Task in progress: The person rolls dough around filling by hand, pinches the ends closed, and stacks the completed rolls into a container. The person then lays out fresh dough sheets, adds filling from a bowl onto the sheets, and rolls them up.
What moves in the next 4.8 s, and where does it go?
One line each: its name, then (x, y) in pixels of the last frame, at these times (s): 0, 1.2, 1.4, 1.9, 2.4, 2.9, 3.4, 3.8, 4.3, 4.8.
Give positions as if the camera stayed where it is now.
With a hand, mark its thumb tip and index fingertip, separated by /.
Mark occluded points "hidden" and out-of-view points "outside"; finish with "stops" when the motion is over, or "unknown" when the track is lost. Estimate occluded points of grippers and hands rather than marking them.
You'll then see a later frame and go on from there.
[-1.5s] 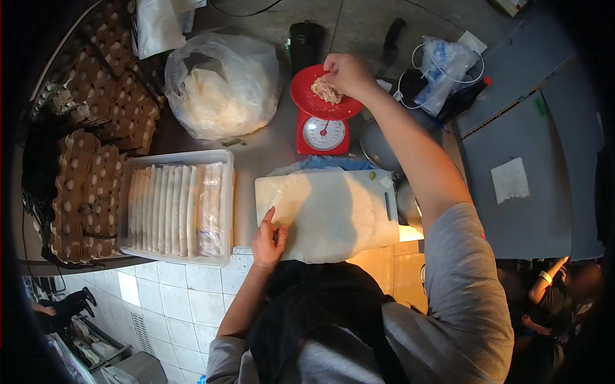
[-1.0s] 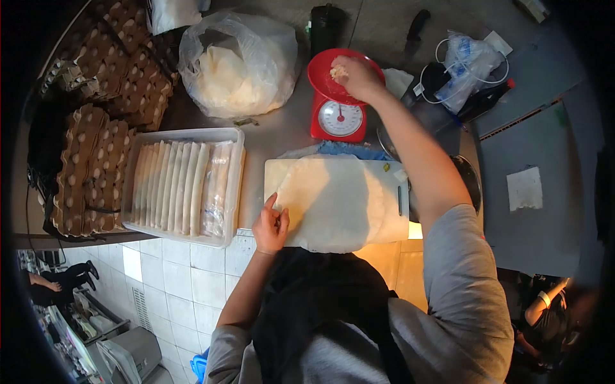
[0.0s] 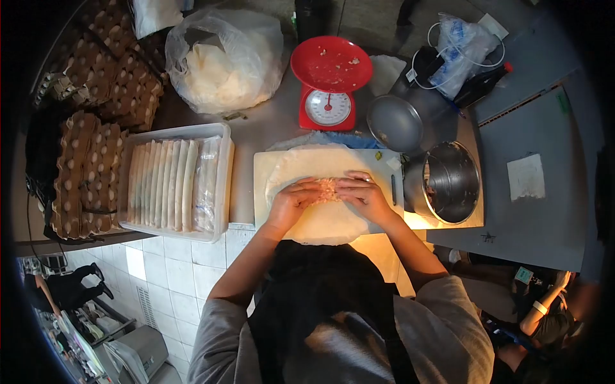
portion of minced meat filling: (328, 189) (329, 191) (327, 191) (303, 194) (290, 197) (288, 197) (324, 193) (338, 191) (330, 192) (326, 193)
left hand: (314, 200)/(320, 193) (305, 202)/(313, 188) (301, 204)/(305, 186) (296, 204)/(297, 191) (284, 205)/(283, 192) (276, 205)/(275, 189) (320, 206)/(321, 188) (338, 201)/(340, 182) (346, 199)/(351, 184) (306, 204)/(307, 191)
right hand: (344, 198)/(339, 192) (348, 200)/(346, 183) (346, 202)/(345, 182) (312, 198)/(314, 194) (293, 201)/(294, 197) (301, 198)/(299, 197) (333, 197)/(333, 193) (354, 196)/(356, 187) (361, 197)/(362, 184) (361, 199)/(362, 181)

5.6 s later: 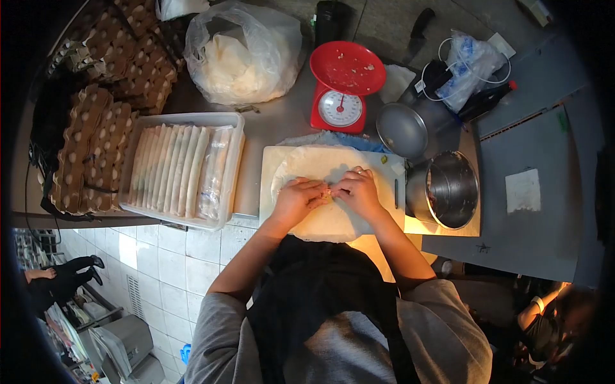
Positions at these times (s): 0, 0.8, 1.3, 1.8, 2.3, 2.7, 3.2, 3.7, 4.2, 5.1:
thin round dough wrapper: (329, 199) (329, 199) (329, 199) (329, 199) (329, 199) (322, 177) (329, 180) (332, 182) stops
left hand: (325, 198)/(326, 188) (359, 199)/(363, 186) (316, 201)/(320, 187) (303, 200)/(303, 187) (278, 206)/(278, 187) (314, 229)/(322, 221) (323, 202)/(329, 184) (327, 202)/(332, 189) (316, 202)/(321, 190) (291, 166)/(294, 163)
right hand: (335, 195)/(336, 191) (368, 199)/(371, 186) (368, 197)/(370, 186) (368, 199)/(369, 184) (367, 231)/(366, 211) (359, 173)/(360, 171) (350, 193)/(345, 184) (347, 204)/(341, 193) (332, 203)/(331, 196) (301, 206)/(299, 193)

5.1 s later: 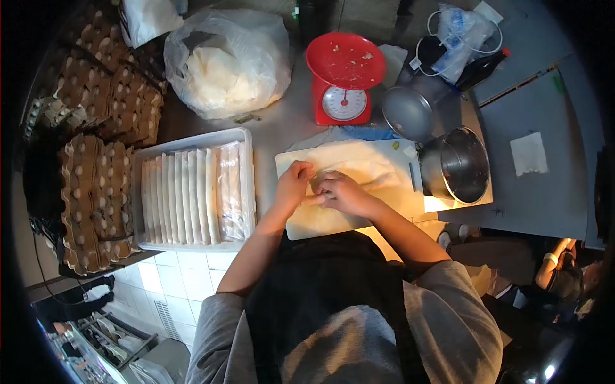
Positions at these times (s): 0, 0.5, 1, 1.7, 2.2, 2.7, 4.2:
thin round dough wrapper: (352, 180) (344, 183) (338, 189) (352, 189) (348, 191) (344, 192) (352, 191)
left hand: (306, 169)/(308, 166) (308, 170)/(309, 165) (325, 172)/(324, 162) (342, 185)/(342, 160) (339, 171)/(341, 160) (338, 168)/(341, 158) (341, 192)/(344, 160)
right hand: (325, 207)/(321, 195) (310, 214)/(306, 200) (357, 200)/(352, 184) (381, 200)/(382, 186) (358, 205)/(354, 191) (339, 208)/(335, 195) (378, 204)/(380, 189)

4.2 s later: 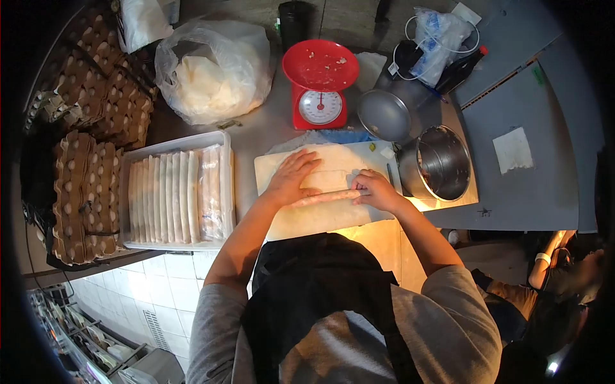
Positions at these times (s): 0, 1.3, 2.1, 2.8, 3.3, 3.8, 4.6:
thin round dough wrapper: (329, 192) (328, 195) (322, 186) (318, 171) (317, 160) (326, 176) (314, 179)
left hand: (317, 193)/(320, 161) (309, 210)/(305, 198) (314, 215)/(317, 192) (317, 201)/(317, 176) (309, 171)/(311, 157) (298, 191)/(299, 173) (299, 191)/(293, 171)
right hand: (355, 205)/(357, 190) (354, 207)/(354, 192) (342, 211)/(334, 190) (331, 209)/(328, 175) (330, 167)/(324, 154) (361, 140)/(370, 124) (323, 185)/(332, 163)

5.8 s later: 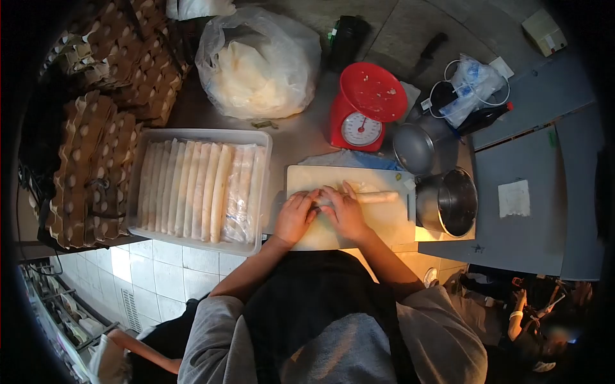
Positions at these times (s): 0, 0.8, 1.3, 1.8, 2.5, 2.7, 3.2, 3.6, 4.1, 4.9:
thin round dough wrapper: (346, 198) (344, 199) (358, 200) (354, 191) (353, 199) (351, 196) (348, 200) (364, 214) (356, 209) (368, 221)
left hand: (318, 211)/(316, 191) (320, 210)/(318, 191) (336, 210)/(341, 203) (340, 201)/(342, 188) (340, 187)/(343, 173) (337, 221)/(337, 209) (378, 204)/(359, 210) (379, 219)/(373, 211) (380, 221)/(364, 219) (389, 236)/(371, 232)
right hand: (322, 208)/(325, 190) (364, 199)/(376, 183) (378, 208)/(381, 192) (368, 202)/(367, 187) (351, 208)/(349, 190) (348, 204)/(345, 189) (362, 214)/(372, 194) (361, 255)/(365, 217) (392, 240)/(365, 212) (393, 255)/(368, 221)

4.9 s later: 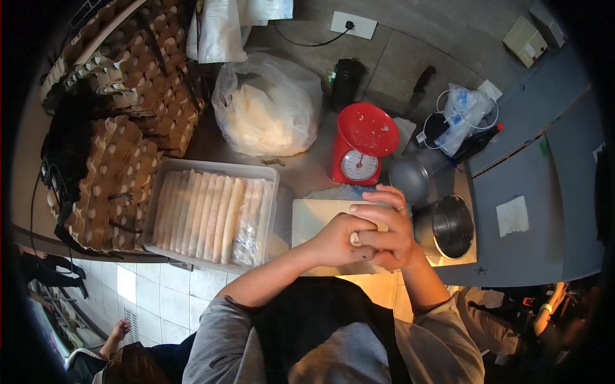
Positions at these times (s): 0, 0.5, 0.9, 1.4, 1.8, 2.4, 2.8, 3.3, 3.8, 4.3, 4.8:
thin round dough wrapper: (357, 238) (361, 249) (356, 238) (350, 226) (342, 213) (350, 228) (353, 235) (364, 238) (363, 231) (359, 229) (358, 246)
left hand: (377, 252)/(361, 249) (381, 271)/(361, 263) (381, 258)/(369, 255) (372, 224)/(357, 229) (305, 180)/(303, 179) (362, 236)/(353, 233) (367, 243)/(361, 237) (380, 250)/(366, 246) (380, 241)/(373, 234) (381, 221)/(367, 226) (314, 230)/(307, 220)
right hand: (376, 262)/(356, 238) (403, 250)/(365, 251) (358, 264)/(356, 247) (375, 245)/(364, 223) (369, 234)/(366, 213) (347, 261)/(354, 235) (365, 255)/(361, 234) (392, 247)/(374, 235) (374, 248)/(370, 236) (379, 242)/(376, 217) (369, 254)/(368, 241)

